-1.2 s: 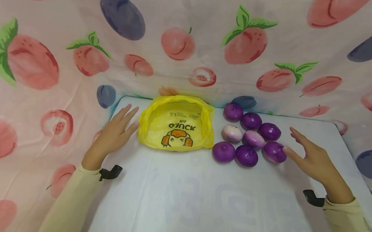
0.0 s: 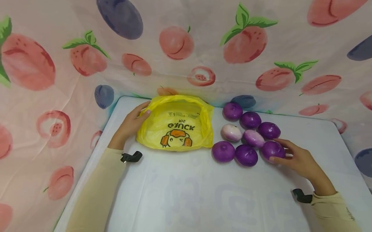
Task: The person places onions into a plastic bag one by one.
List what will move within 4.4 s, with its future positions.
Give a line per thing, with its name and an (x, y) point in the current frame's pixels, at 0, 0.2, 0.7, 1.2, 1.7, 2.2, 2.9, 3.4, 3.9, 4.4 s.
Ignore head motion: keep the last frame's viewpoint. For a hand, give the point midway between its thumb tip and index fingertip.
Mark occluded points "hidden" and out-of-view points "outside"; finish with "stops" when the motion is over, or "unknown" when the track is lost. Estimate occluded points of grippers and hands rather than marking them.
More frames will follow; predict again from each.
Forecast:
purple onion: (273, 151) (272, 151) (275, 148) (241, 130) (212, 123) (189, 116) (169, 112) stops
right hand: (273, 149) (272, 149) (275, 147) (240, 129) (210, 121) (186, 113) (163, 106) (164, 106) (162, 104) (191, 105)

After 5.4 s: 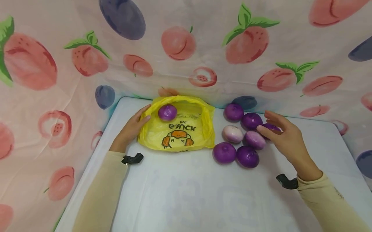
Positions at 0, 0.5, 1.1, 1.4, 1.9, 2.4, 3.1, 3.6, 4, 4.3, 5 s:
dark purple onion: (269, 130) (269, 130) (269, 130) (269, 130) (269, 130) (270, 132) (271, 132) (274, 130) (275, 127) (262, 124) (230, 124)
right hand: (261, 120) (278, 120) (281, 124) (279, 126) (277, 127) (275, 129) (275, 129) (277, 128) (278, 124) (266, 122) (233, 120)

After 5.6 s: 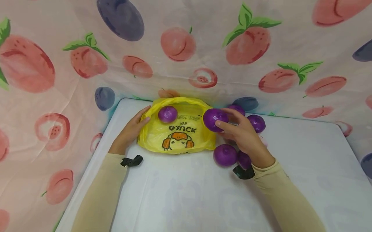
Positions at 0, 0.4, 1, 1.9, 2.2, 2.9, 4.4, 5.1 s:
dark purple onion: (216, 120) (204, 117) (183, 120) (170, 127) (167, 128) (164, 123) (161, 123) (161, 123)
right hand: (219, 115) (207, 113) (185, 115) (171, 123) (168, 124) (165, 119) (165, 119) (182, 114)

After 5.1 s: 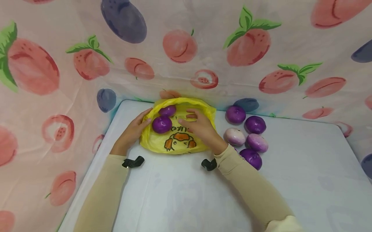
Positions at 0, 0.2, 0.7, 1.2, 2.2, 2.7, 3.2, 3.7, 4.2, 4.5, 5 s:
light purple and white onion: (257, 143) (257, 143) (257, 143) (257, 143) (257, 143) (257, 142) (256, 142) (259, 140) (258, 131) (245, 130) (221, 129)
right hand: (183, 115) (195, 114) (230, 117) (254, 122) (263, 135) (260, 138) (258, 139) (262, 137) (259, 130) (245, 128) (219, 125)

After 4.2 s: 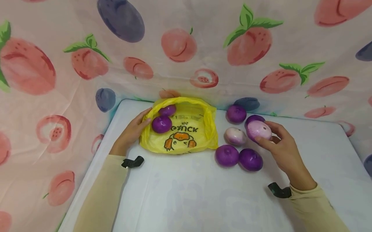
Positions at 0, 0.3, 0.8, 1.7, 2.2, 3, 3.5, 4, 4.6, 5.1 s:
light purple and white onion: (259, 131) (246, 131) (221, 130) (187, 131) (182, 129) (172, 133) (166, 137) (163, 140) stops
right hand: (259, 130) (246, 128) (219, 125) (183, 127) (175, 128) (169, 130) (164, 136) (161, 140) stops

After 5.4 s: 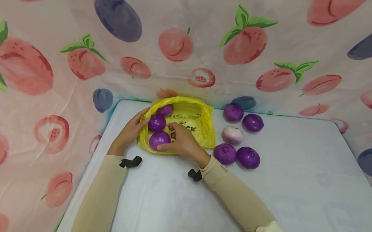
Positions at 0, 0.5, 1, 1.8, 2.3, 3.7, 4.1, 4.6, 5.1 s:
dark purple onion: (253, 122) (253, 122) (253, 122) (253, 122) (253, 122) (250, 125) (240, 120) (217, 118) (197, 122)
right hand: (164, 135) (191, 126) (223, 122) (252, 117) (255, 118) (249, 122) (240, 117) (217, 116) (197, 120)

